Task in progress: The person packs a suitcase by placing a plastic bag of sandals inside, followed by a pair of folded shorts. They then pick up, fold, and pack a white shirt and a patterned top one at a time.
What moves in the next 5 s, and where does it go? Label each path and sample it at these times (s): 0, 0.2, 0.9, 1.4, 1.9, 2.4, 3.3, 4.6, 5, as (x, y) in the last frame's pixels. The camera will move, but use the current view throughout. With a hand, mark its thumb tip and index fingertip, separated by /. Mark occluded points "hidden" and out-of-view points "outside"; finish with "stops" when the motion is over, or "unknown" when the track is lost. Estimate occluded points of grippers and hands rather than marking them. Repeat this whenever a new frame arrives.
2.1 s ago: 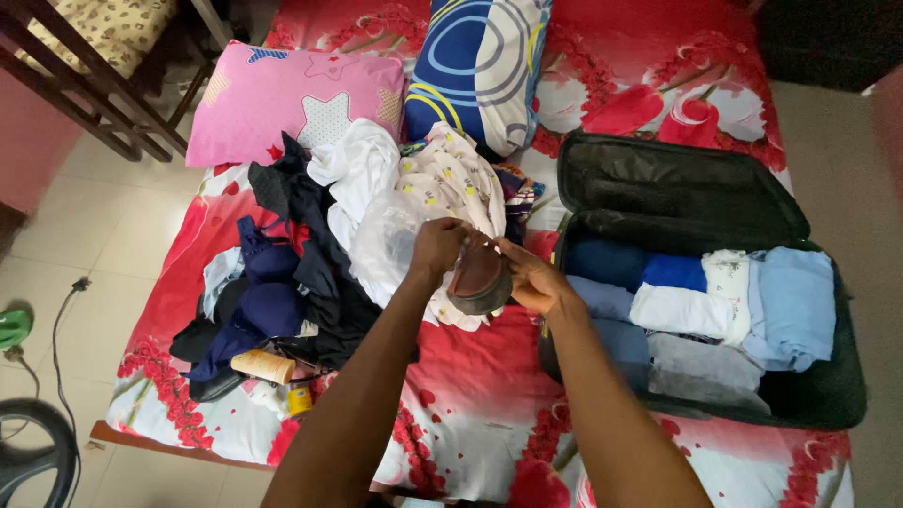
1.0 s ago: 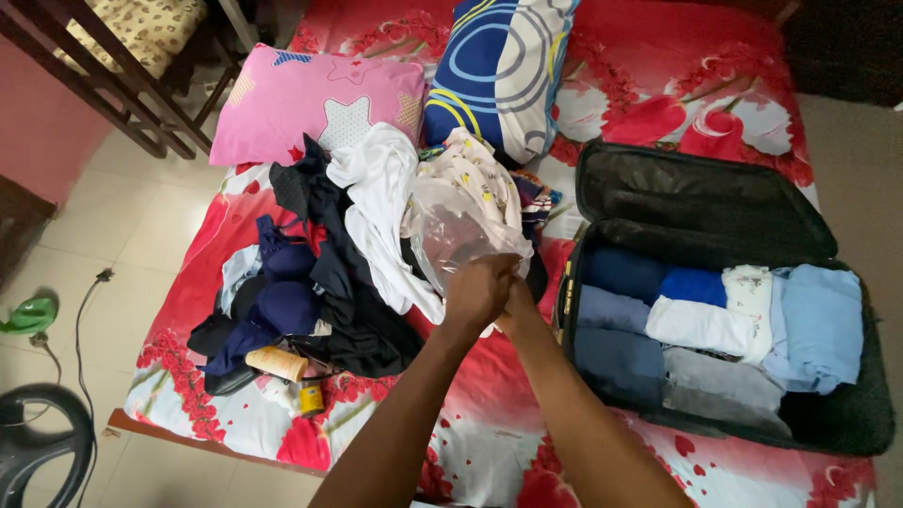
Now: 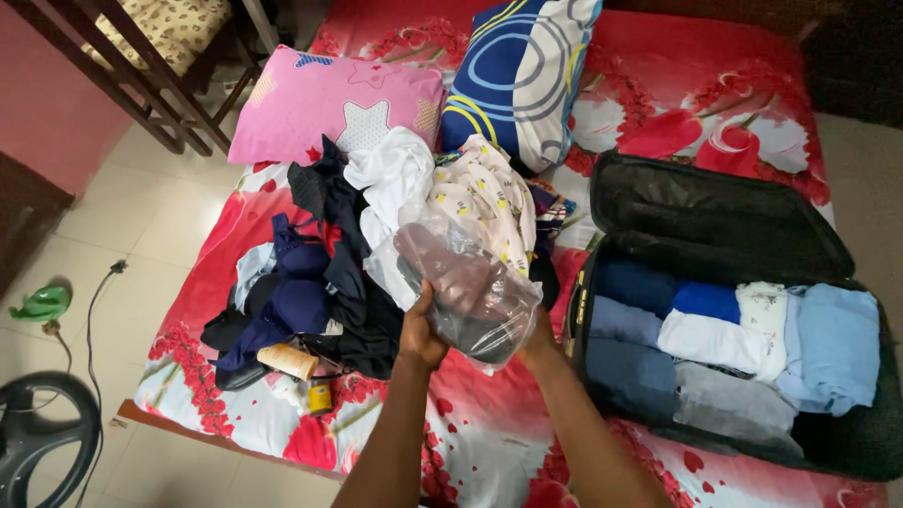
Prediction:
pair of brown sandals: (463, 289) (465, 293) (465, 299) (469, 269) (456, 272) (481, 302) (491, 308) (482, 282) (460, 256)
clear plastic zip bag: (456, 279) (457, 284) (461, 292) (469, 274) (456, 277) (480, 298) (488, 304) (482, 271) (458, 254)
left hand: (423, 285)/(447, 275) (414, 283)/(446, 273) (429, 286)/(443, 280) (445, 294)/(458, 282) (433, 288)/(452, 267) (469, 271)/(455, 261) (475, 252)/(478, 262) (471, 265)/(466, 247) (401, 228)/(404, 229)
right hand: (498, 294)/(489, 283) (502, 296)/(494, 283) (521, 330)/(505, 295) (484, 299)/(504, 280) (473, 281)/(504, 230) (478, 247)/(482, 248) (495, 279)/(490, 274) (510, 244)/(509, 226) (519, 286)/(529, 251)

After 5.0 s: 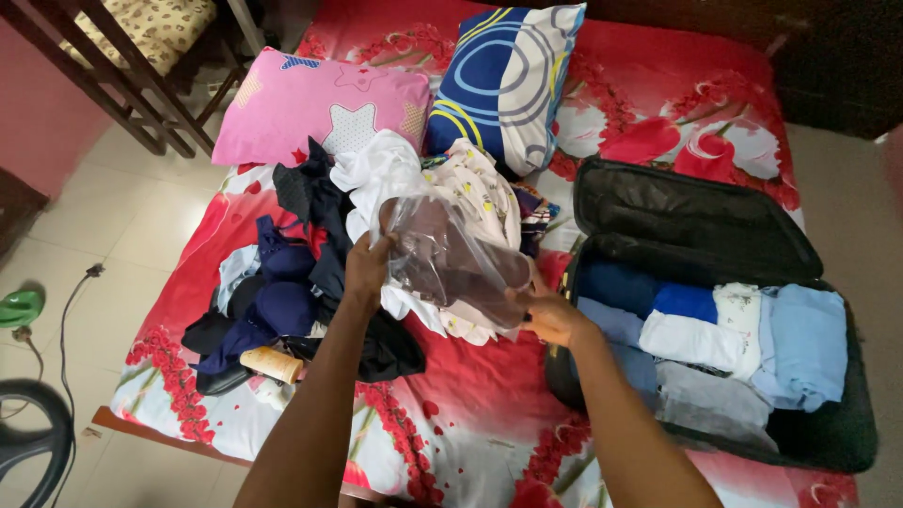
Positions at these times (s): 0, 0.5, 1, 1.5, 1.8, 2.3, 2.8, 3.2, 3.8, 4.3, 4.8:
pair of brown sandals: (454, 265) (454, 280) (457, 289) (462, 284) (469, 275) (476, 277) (486, 291) (465, 289) (448, 283) (469, 268) (466, 281)
clear plastic zip bag: (451, 262) (447, 276) (451, 286) (458, 281) (462, 271) (468, 275) (474, 288) (464, 280) (447, 274) (474, 264) (466, 274)
left hand: (395, 237)/(398, 238) (396, 285)/(403, 279) (392, 290)/(396, 300) (401, 281)/(389, 266) (372, 283)/(373, 275) (389, 286)/(381, 276) (408, 237)/(407, 241) (448, 247)/(447, 244) (407, 247)/(408, 239) (417, 273)/(415, 272) (396, 250)/(405, 247)
right hand: (513, 295)/(521, 259) (518, 260)/(520, 241) (524, 267)/(511, 268) (528, 285)/(528, 259) (539, 281)/(537, 264) (546, 283)/(542, 269) (550, 300)/(545, 281) (542, 289)/(550, 256) (481, 218)/(480, 218) (524, 224)/(517, 220) (537, 233)/(532, 229)

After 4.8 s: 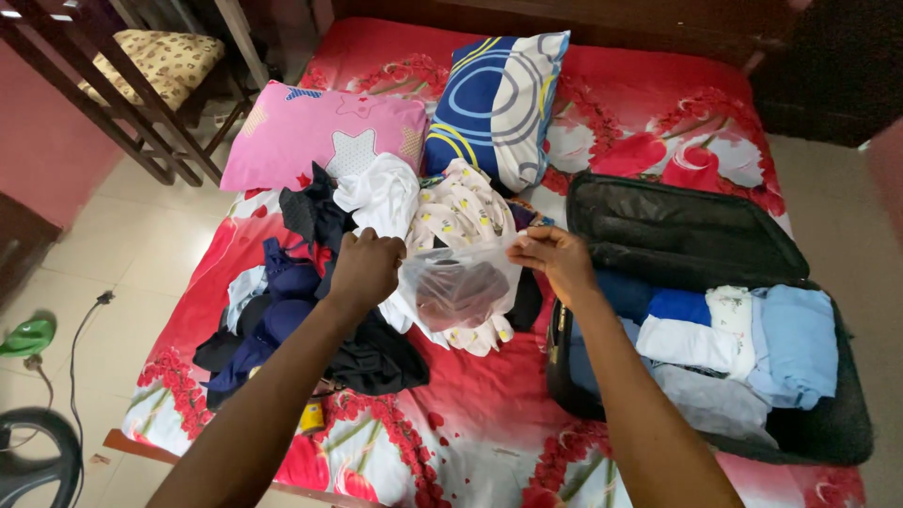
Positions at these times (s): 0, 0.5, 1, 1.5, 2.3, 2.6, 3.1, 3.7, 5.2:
pair of brown sandals: (460, 291) (486, 294) (474, 297) (482, 288) (496, 278) (467, 284) (474, 298) (487, 284) (469, 316)
clear plastic zip bag: (460, 284) (487, 288) (474, 290) (483, 281) (494, 271) (471, 278) (478, 292) (487, 279) (469, 305)
left hand: (393, 264)/(401, 261) (484, 246)/(491, 240) (481, 247)/(481, 236) (493, 243)/(489, 227) (473, 252)/(475, 242) (484, 243)/(489, 233) (460, 263)/(457, 259) (447, 261)/(445, 241) (446, 279)/(446, 272)
right hand: (525, 242)/(520, 239) (500, 246)/(494, 244) (497, 241)/(492, 240) (500, 236)/(497, 235) (522, 223)/(522, 219) (498, 244)/(504, 226) (483, 257)/(485, 251) (513, 251)/(520, 239) (502, 288)/(500, 277)

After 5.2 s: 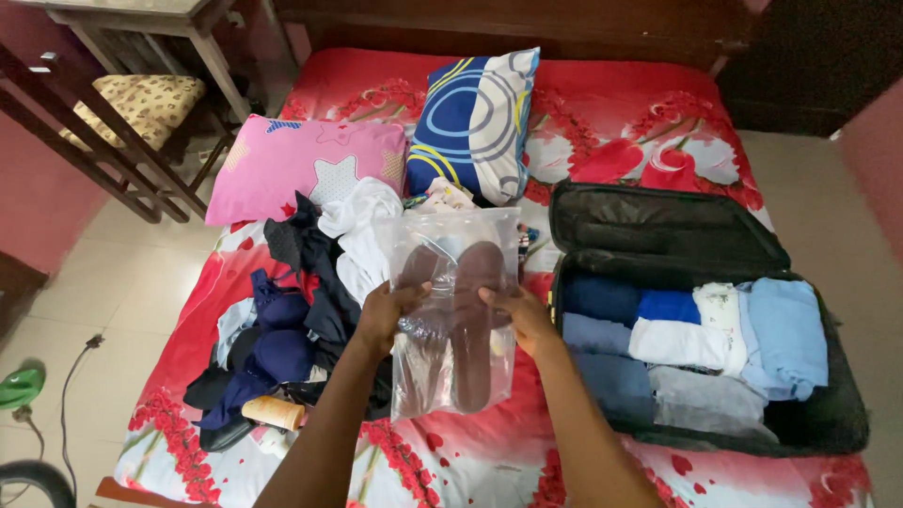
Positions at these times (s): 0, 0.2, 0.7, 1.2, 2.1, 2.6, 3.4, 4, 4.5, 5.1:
pair of brown sandals: (451, 322) (439, 322) (461, 304) (606, 337) (703, 374) (710, 420) (712, 401) (715, 401) (736, 380) (736, 380)
clear plastic zip bag: (451, 310) (441, 311) (451, 291) (593, 330) (700, 370) (706, 414) (709, 397) (714, 398) (740, 378) (740, 378)
left hand: (425, 286)/(426, 280) (413, 285)/(414, 284) (432, 296)/(440, 287) (496, 294)/(533, 311) (661, 361)/(640, 360) (656, 393)/(640, 394) (708, 423)/(693, 374) (712, 426)/(696, 379) (691, 377)/(684, 364) (478, 354)/(473, 341)
right hand: (483, 291)/(481, 281) (487, 301)/(483, 291) (526, 320)/(498, 320) (678, 340)/(640, 344) (777, 366)/(755, 364) (768, 414)/(764, 409) (734, 437)/(730, 386) (732, 401)/(736, 382) (686, 370)/(676, 365) (477, 352)/(481, 358)

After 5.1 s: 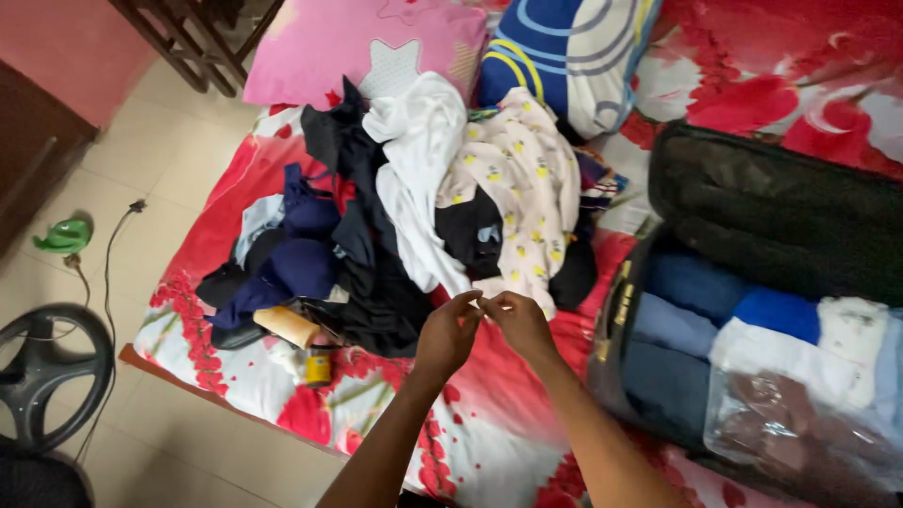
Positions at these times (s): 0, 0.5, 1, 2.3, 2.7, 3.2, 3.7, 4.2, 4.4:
navy shorts with red trim: (350, 190) (350, 190) (396, 253) (517, 219) (522, 224) (509, 275) (507, 260) (531, 262) (538, 253)
left hand: (480, 311)/(479, 293) (372, 281)/(375, 280) (384, 227)/(401, 230) (484, 151)/(516, 157) (449, 207)/(462, 207) (511, 160)/(515, 178) (517, 144)/(524, 145) (440, 186)/(437, 171) (457, 174)/(468, 186)
right hand: (484, 303)/(489, 310) (385, 279)/(411, 258) (441, 270)/(431, 268) (576, 186)/(549, 208) (578, 152)/(583, 127) (545, 202)/(531, 173) (593, 173)/(590, 158) (671, 178)/(680, 156) (658, 187)/(677, 166)

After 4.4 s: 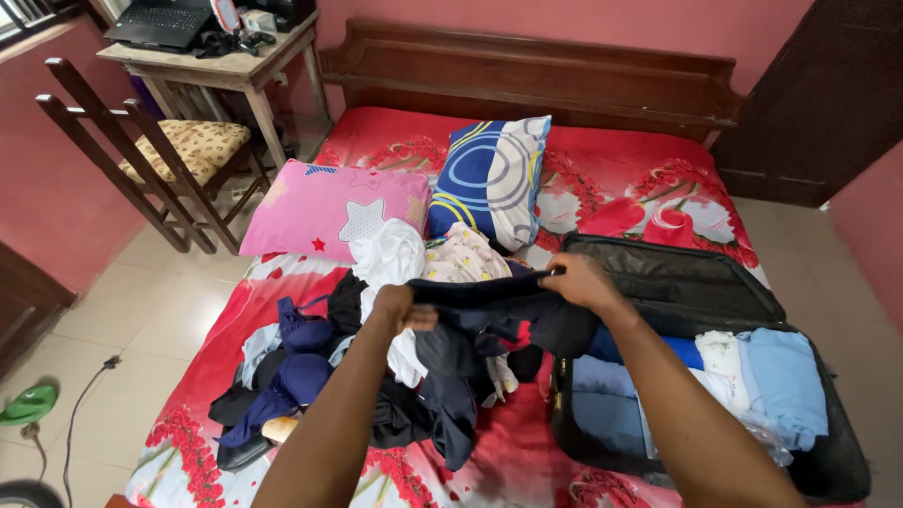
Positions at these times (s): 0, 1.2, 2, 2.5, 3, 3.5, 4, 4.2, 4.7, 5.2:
navy shorts with red trim: (480, 339) (467, 352) (463, 362) (473, 361) (468, 361) (463, 363) (471, 358) (476, 369) (471, 370) (471, 377)
left hand: (414, 288)/(422, 296) (448, 313)/(425, 298) (437, 281)/(446, 283) (435, 299)/(435, 303) (425, 296)/(425, 297) (448, 280)/(438, 291) (442, 304)/(446, 289) (478, 320)/(482, 326) (478, 337)/(475, 327) (483, 338)/(471, 346)
right hand: (544, 279)/(552, 266) (494, 284)/(482, 274) (472, 329)/(465, 315) (480, 321)/(474, 304) (473, 326)/(463, 317) (482, 304)/(472, 301) (475, 323)/(481, 308) (512, 300)/(520, 291) (487, 320)/(498, 309) (485, 321)/(497, 305)

